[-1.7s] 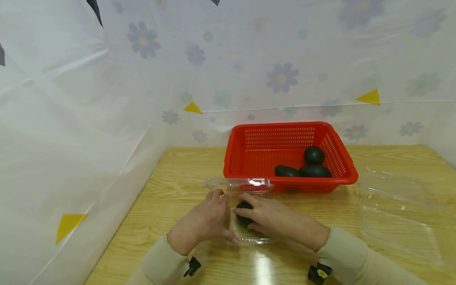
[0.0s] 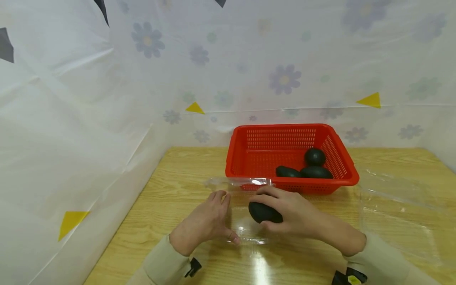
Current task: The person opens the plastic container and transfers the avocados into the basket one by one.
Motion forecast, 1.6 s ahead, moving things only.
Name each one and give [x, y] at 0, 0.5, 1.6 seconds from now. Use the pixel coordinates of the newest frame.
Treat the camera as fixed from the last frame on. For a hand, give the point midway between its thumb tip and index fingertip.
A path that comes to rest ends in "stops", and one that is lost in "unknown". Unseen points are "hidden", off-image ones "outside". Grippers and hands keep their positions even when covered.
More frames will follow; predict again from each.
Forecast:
dark green avocado: [265, 212] [283, 213] [306, 167]
right hand: [257, 213] [274, 214] [297, 167]

